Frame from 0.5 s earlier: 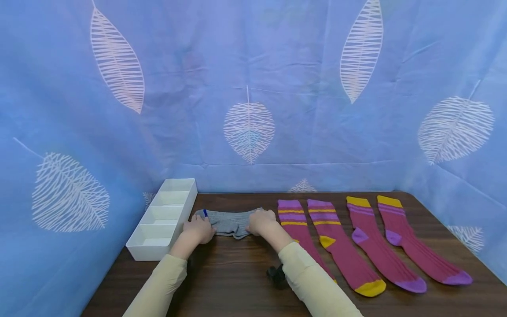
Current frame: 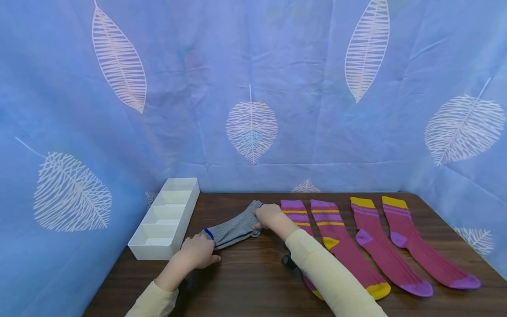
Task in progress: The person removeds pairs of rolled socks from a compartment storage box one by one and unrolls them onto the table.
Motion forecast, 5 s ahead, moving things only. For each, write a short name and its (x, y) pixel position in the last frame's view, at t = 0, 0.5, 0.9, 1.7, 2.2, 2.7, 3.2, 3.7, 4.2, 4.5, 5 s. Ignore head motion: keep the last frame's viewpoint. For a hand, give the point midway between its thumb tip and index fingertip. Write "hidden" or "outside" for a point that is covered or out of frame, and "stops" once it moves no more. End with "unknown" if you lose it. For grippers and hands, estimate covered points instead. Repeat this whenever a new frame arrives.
gray ankle sock with blue label: (234, 227) (245, 238) (252, 241) (264, 240) (265, 239) (265, 239) (267, 236) (265, 232) (252, 228) (239, 230) (232, 237)
gray ankle sock with blue stripe: (238, 238) (252, 243) (261, 247) (279, 250) (279, 243) stops
left hand: (219, 257) (241, 279) (256, 290) (276, 292) (265, 286) (264, 291) (266, 281) (268, 278) (255, 279) (242, 282) (233, 291)
right hand: (259, 222) (257, 222) (259, 223) (271, 222) (274, 216) (274, 216) (276, 215) (273, 210) (260, 204) (248, 206) (242, 214)

